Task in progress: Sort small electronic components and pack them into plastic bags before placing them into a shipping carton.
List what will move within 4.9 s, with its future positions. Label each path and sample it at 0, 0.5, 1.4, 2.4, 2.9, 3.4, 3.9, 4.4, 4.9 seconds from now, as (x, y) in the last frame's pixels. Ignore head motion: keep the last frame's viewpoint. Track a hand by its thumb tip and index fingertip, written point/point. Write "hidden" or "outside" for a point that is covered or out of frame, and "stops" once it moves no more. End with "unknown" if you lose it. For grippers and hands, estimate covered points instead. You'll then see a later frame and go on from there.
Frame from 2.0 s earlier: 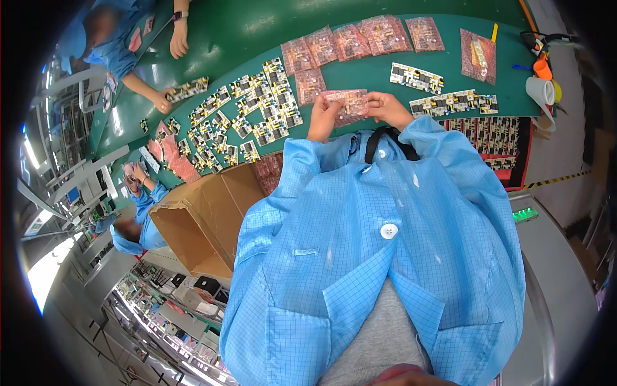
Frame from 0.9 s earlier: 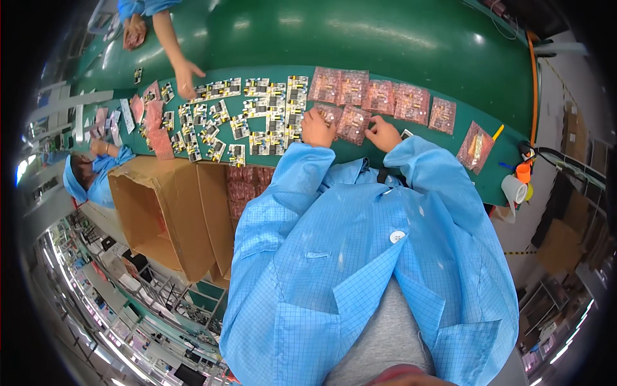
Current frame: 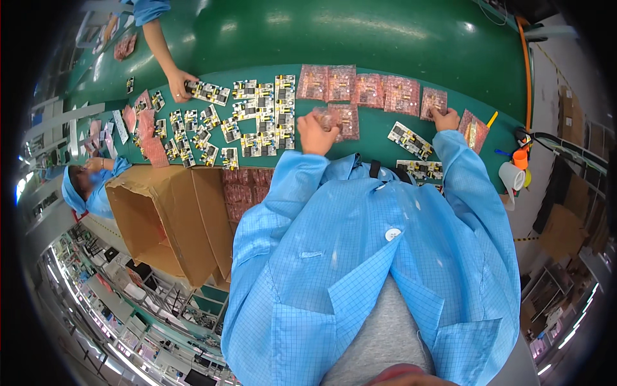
bunch of circuit boards in pink bubble bags: (339, 122) (346, 118) (364, 109) (364, 167) (327, 220) (298, 267) (275, 310) (278, 299) (268, 297)
left hand: (337, 127)/(315, 113) (355, 126)/(329, 107) (370, 122)/(368, 115) (349, 174)/(357, 148) (316, 238)/(312, 200) (302, 277)/(293, 245) (288, 311)/(276, 288) (288, 301)/(281, 279) (284, 302)/(271, 282)
right hand: (436, 107)/(452, 108) (425, 98)/(426, 95) (398, 97)/(416, 98) (375, 184)/(386, 145) (342, 236)/(337, 195) (318, 274)/(316, 238) (300, 306)/(289, 285) (301, 295)/(292, 273) (291, 294)/(279, 272)

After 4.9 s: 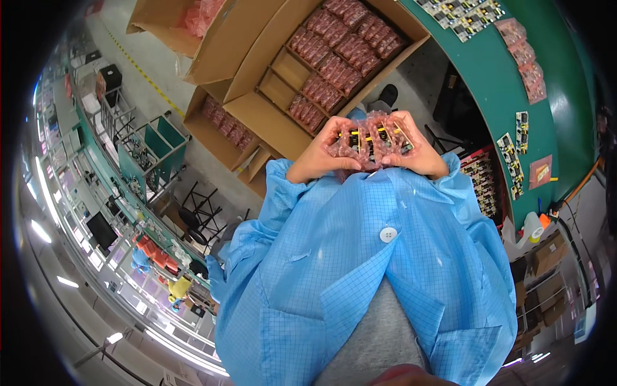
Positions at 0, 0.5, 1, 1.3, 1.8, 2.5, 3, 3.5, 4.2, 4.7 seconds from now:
bunch of circuit boards in pink bubble bags: (369, 141) (293, 118) (282, 74) (286, 66) (289, 68) (287, 66) (291, 68) stops
left hand: (358, 168)/(356, 128) (307, 134)/(305, 115) (280, 74)/(282, 73) (290, 63)/(289, 62) (289, 63)/(286, 58) (303, 96)/(300, 80) (337, 130)/(336, 130) (367, 83)/(362, 94) (370, 57)/(365, 66) outside
right hand: (384, 161)/(386, 122) (324, 131)/(323, 104) (292, 78)/(298, 75) (293, 75)/(296, 79) (297, 76)/(310, 82) (324, 118)/(320, 113) (342, 119)/(340, 120) (456, 108)/(451, 101) (474, 83)/(472, 79) (475, 74)/(477, 76)

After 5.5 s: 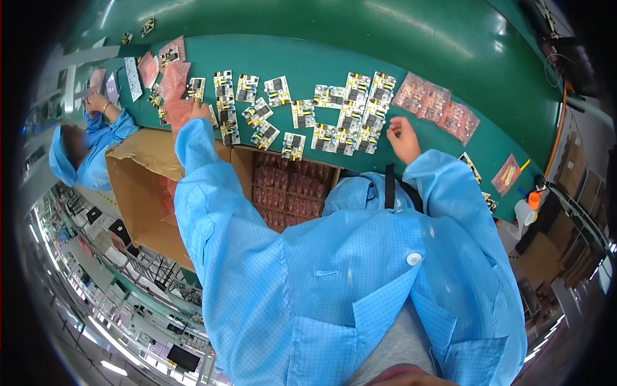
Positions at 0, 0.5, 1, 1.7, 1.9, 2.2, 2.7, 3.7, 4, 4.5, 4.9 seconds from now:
small circuit board: (329, 96) (328, 97) (342, 94) (408, 141) (407, 143) (418, 160) (425, 172) (417, 166) (414, 164) (414, 163) (410, 166)
pink bubble bag: (179, 112) (183, 113) (183, 117) (187, 116) (181, 108) (388, 146) (399, 164) (393, 163) stops
left hand: (208, 101)/(202, 96) (206, 105)/(199, 108) (202, 114)/(197, 112) (181, 124)/(176, 124) (188, 109)/(179, 106) (375, 157)/(380, 151) (391, 176)/(398, 169) (396, 164)/(395, 162) stops
right hand: (390, 131)/(393, 124) (335, 106)/(334, 81) (340, 109)/(350, 84) (399, 147)/(413, 132) (399, 151)/(414, 136) (409, 158)/(425, 153) (433, 173)/(429, 172) (422, 177)/(424, 173) (417, 176)/(420, 173) (415, 176)/(420, 174) (411, 179)/(417, 177)

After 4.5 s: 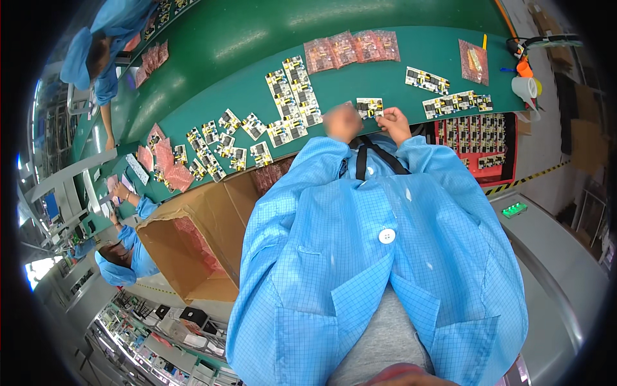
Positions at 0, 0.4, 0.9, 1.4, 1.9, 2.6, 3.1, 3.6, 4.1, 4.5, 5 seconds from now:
small circuit board: (369, 108) (368, 114) (367, 116) (370, 111) (367, 113) (365, 89) (368, 95) (367, 95) (373, 81) (375, 76) (375, 74)
pink bubble bag: (342, 119) (341, 118) (340, 119) (348, 110) (352, 113) (353, 89) (356, 92) (354, 94) (358, 87) (363, 76) (363, 74)
left hand: (354, 120)/(352, 119) (354, 119)/(352, 118) (351, 122)/(349, 121) (356, 122)/(354, 119) (359, 121)/(358, 117) (365, 96)/(363, 93) (364, 104)/(362, 100) (363, 105)/(360, 104) (367, 92)/(365, 90) (374, 82)/(372, 79) (375, 80)/(373, 76)
right hand: (377, 118)/(383, 114) (376, 123)/(382, 118) (376, 125)/(382, 120) (379, 120)/(383, 116) (373, 120)/(379, 117) (374, 96)/(378, 94) (375, 99)/(377, 97) (376, 101)/(378, 98) (383, 90)/(384, 84) (383, 83)/(385, 79) (383, 82)/(383, 76)

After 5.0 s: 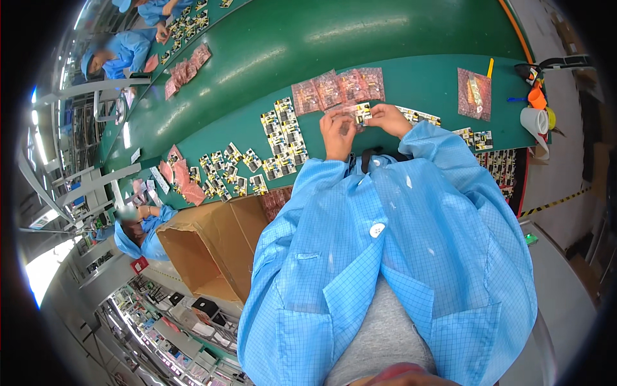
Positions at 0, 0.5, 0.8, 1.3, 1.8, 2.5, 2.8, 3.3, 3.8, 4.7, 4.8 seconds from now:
bunch of circuit boards in pink bubble bags: (337, 89) (337, 89) (337, 89) (337, 89) (337, 89) (337, 89) (337, 89) (337, 89) (351, 86) stops
small circuit board: (359, 115) (354, 119) (353, 117) (352, 108) (342, 128) (340, 125) (342, 120) (377, 105) (403, 83) hidden hidden
pink bubble bag: (341, 120) (343, 121) (344, 118) (342, 107) (333, 131) (340, 125) (342, 120) (377, 105) (403, 83) hidden hidden
left hand: (353, 125)/(351, 122) (355, 124)/(352, 121) (354, 121)/(352, 118) (346, 116)/(343, 112) (328, 131)/(332, 119) (348, 129)/(342, 109) (350, 125)/(345, 106) (365, 125)/(364, 124) (315, 96)/(300, 94) (338, 89)/(307, 84) (340, 88)/(308, 87)
right hand: (366, 123)/(368, 117) (362, 125)/(364, 119) (362, 120)/(363, 115) (364, 115)/(364, 109) (368, 129)/(360, 118) (363, 129)/(352, 123) (363, 127)/(353, 116) (394, 108)/(387, 100) (407, 69)/(409, 66) (372, 85)/(377, 82) (370, 85)/(377, 80)

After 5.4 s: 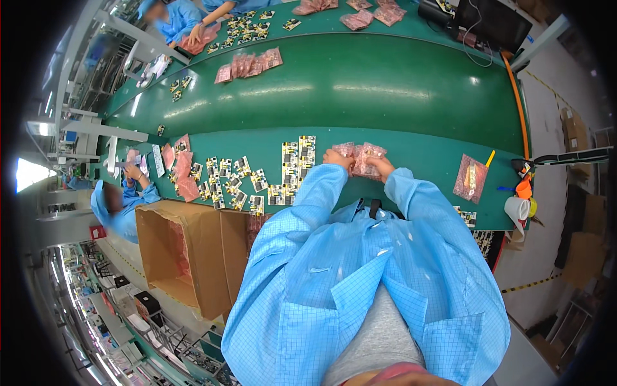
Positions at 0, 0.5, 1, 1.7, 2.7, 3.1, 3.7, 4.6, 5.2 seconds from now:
bunch of circuit boards in pink bubble bags: (358, 159) (353, 177) (355, 207) (327, 262) (284, 330) (265, 327) (274, 307) (270, 295) (270, 292)
left hand: (354, 160)/(331, 153) (342, 177)/(326, 169) (341, 199)/(348, 198) (314, 273)/(322, 252) (289, 335)/(284, 319) (272, 332)/(265, 316) (267, 304)/(269, 299) (266, 294)/(259, 287) (302, 307)/(298, 301)
right hand: (367, 160)/(366, 153) (365, 178)/(365, 171) (369, 208)/(362, 199) (349, 254)/(343, 237) (293, 331)/(282, 308) (269, 329)/(261, 309) (276, 296)/(285, 294) (280, 297)/(283, 289) (297, 317)/(297, 314)

